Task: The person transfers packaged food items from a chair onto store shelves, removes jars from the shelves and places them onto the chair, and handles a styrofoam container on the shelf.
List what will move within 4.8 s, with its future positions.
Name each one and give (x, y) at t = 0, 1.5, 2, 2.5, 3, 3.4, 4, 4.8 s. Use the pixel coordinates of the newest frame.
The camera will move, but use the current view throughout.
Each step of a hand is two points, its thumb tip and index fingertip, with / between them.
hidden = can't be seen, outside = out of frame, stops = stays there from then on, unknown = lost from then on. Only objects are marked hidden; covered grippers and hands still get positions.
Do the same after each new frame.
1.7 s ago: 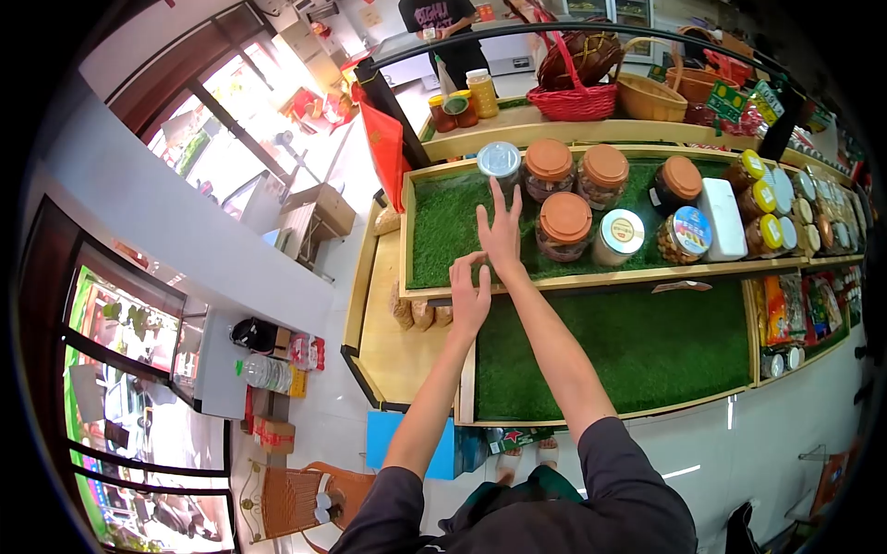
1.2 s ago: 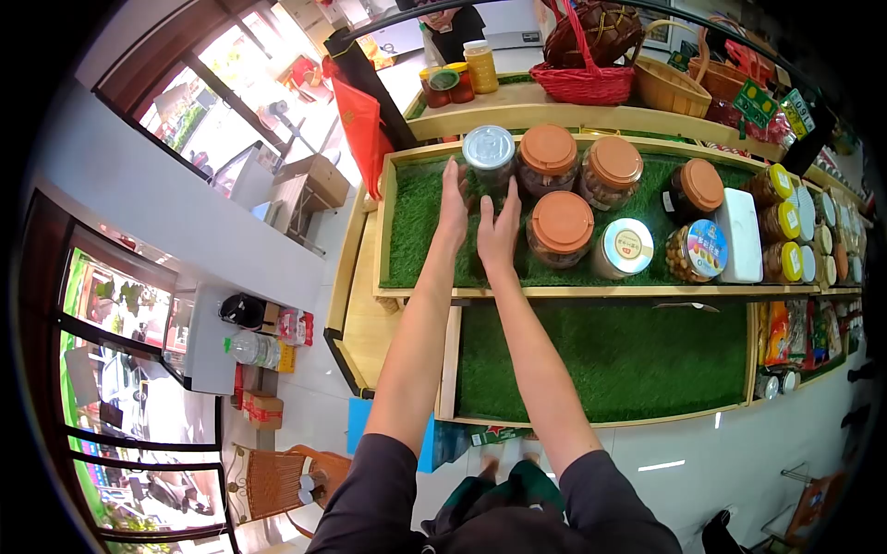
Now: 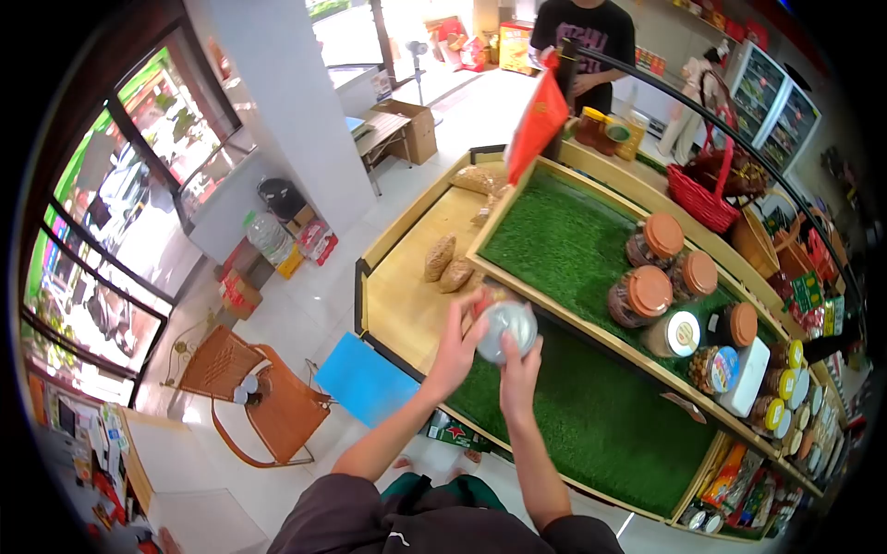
clear can with silver lid: (506, 331) (244, 438) (263, 386) (266, 376) stops
left hand: (483, 320)/(479, 297) (241, 439)/(243, 434) (259, 385)/(263, 383) (268, 378)/(269, 377) (268, 390)/(273, 391) (274, 433)/(277, 430) (273, 470)/(274, 469) (431, 502)/(436, 492)
right hand: (507, 337)/(522, 315) (243, 437)/(252, 428) (263, 386)/(272, 375) (265, 373)/(266, 365) (269, 376)/(274, 367) (290, 411)/(297, 405) (399, 534)/(404, 535) outside

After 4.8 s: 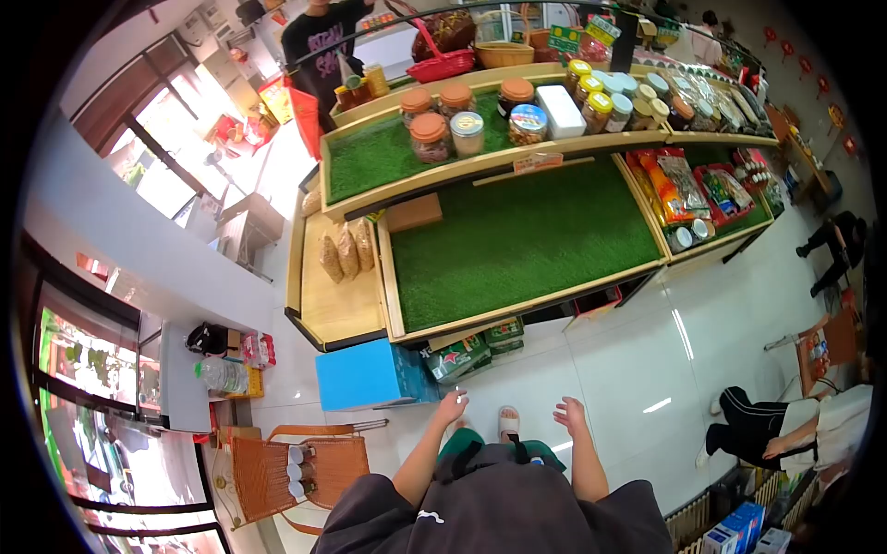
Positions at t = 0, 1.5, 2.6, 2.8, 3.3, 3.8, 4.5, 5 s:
clear jar with orange lid: (430, 137) (427, 133) (402, 139) (374, 179) (397, 376) (388, 470) (335, 499) (322, 500)
left hand: (466, 399)/(464, 391) (411, 135)/(407, 136) (390, 141)/(386, 148) (355, 192)/(356, 188) (382, 390)/(375, 391) (374, 489)/(381, 483) (325, 507)/(335, 507) (313, 503)/(324, 508)
right hand: (563, 398)/(563, 398) (423, 134)/(449, 127) (411, 133)/(424, 122) (396, 163)/(407, 152) (391, 369)/(389, 358) (375, 472)/(379, 454) (327, 501)/(326, 483) (316, 499)/(318, 489)

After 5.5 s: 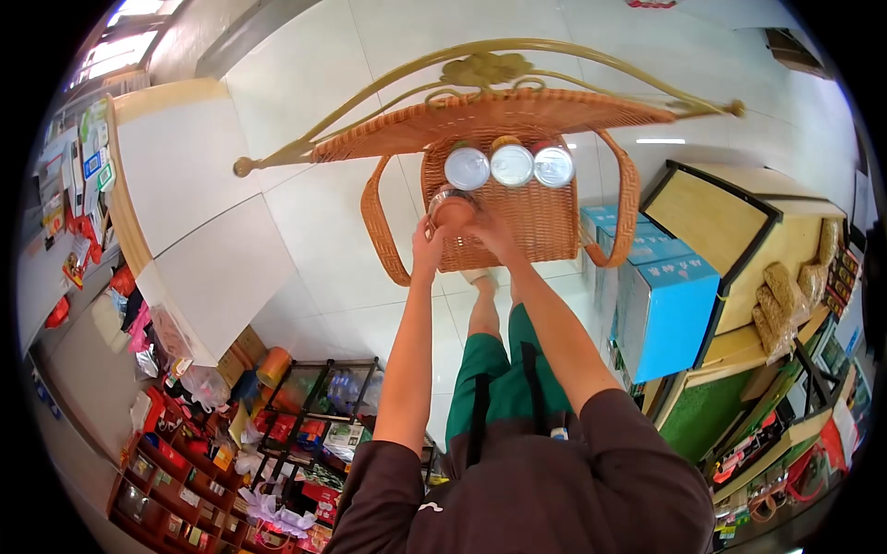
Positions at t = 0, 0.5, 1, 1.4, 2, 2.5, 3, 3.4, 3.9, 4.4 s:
left hand: (443, 228)/(429, 211) outside outside outside outside (631, 472)/(639, 462) (631, 424)/(641, 403) (724, 506)/(733, 503) (782, 483)/(789, 465) (789, 467)/(790, 451)
right hand: (467, 227)/(476, 207) (559, 330)/(565, 310) (526, 437)/(525, 430) (545, 475)/(544, 462) (516, 477)/(513, 466) (568, 478)/(566, 471) (684, 497)/(688, 488) (766, 501)/(764, 483) (771, 484)/(767, 472) (772, 479)/(768, 470)

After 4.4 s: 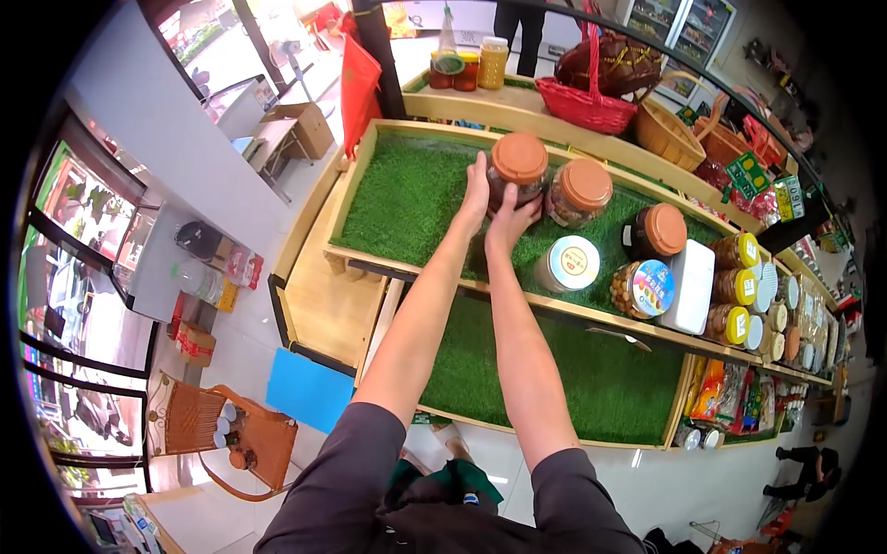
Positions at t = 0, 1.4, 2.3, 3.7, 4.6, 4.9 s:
clear jar with orange lid: (516, 169) (292, 504) (243, 467) (243, 440) stops
left hand: (478, 155)/(486, 161) (289, 504)/(288, 500) (238, 469)/(248, 469) (246, 445)/(248, 446) (250, 464)/(256, 463) (257, 483)/(260, 482)
right hand: (511, 185)/(540, 192) (285, 500)/(296, 485) (236, 464)/(251, 450) (242, 439)/(246, 428) (285, 466)/(293, 456) (274, 473)/(283, 463)

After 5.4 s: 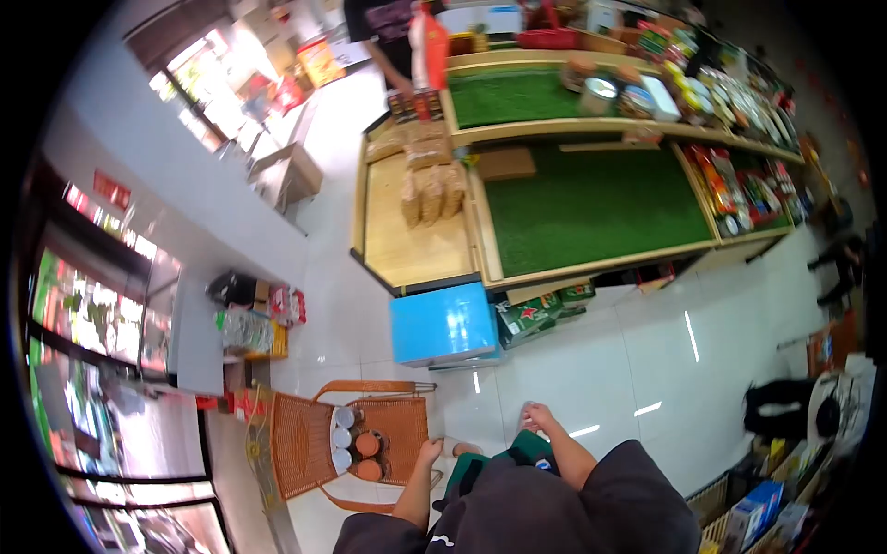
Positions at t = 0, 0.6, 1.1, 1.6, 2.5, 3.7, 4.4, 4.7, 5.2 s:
clear jar with orange lid: (578, 75) (578, 75) (578, 75) (578, 75) (568, 73) (506, 325) (447, 437) (401, 432) (372, 423)
left hand: (442, 438)/(442, 440) (561, 360)/(557, 360) (524, 306)/(525, 312) (584, 171)/(586, 172) (566, 64)/(561, 76) (502, 335)/(481, 339) (445, 457)/(446, 454) (396, 446)/(404, 445) (364, 431)/(370, 431)
right hand: (523, 408)/(522, 410) (609, 396)/(603, 399) (619, 314)/(615, 318) (624, 138)/(619, 139) (585, 63)/(582, 78) (512, 310)/(501, 305) (442, 437)/(440, 413) (399, 432)/(397, 407) (370, 421)/(382, 405)

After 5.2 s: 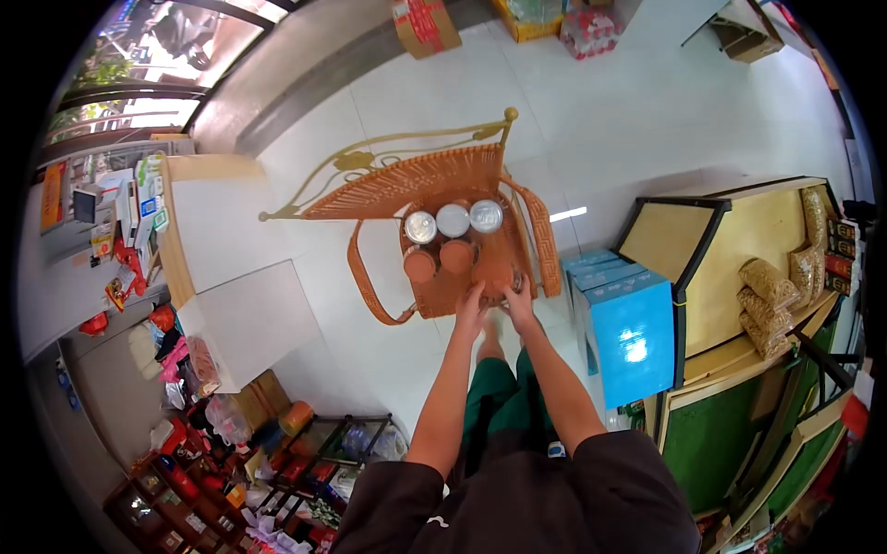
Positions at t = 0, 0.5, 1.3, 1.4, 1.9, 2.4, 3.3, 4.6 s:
clear jar with orange lid: (495, 280) (495, 251) stops
pale can with round yellow lid label: (760, 525) (760, 525) (760, 525) (760, 525) (760, 525) (760, 525) (760, 525) (748, 540)
left hand: (481, 283)/(482, 281) (493, 272)/(493, 270) (469, 305)/(465, 290) (451, 312)/(450, 299) (404, 350)/(404, 345) (563, 379)/(569, 366) (613, 458)/(609, 451) (750, 544)/(762, 531)
right hand: (499, 284)/(522, 272) (499, 257)/(524, 241) (496, 291)/(499, 277) (494, 305)/(498, 292) (517, 383)/(525, 374) (529, 459)/(530, 450) (574, 513)/(573, 503) (747, 544)/(753, 529)

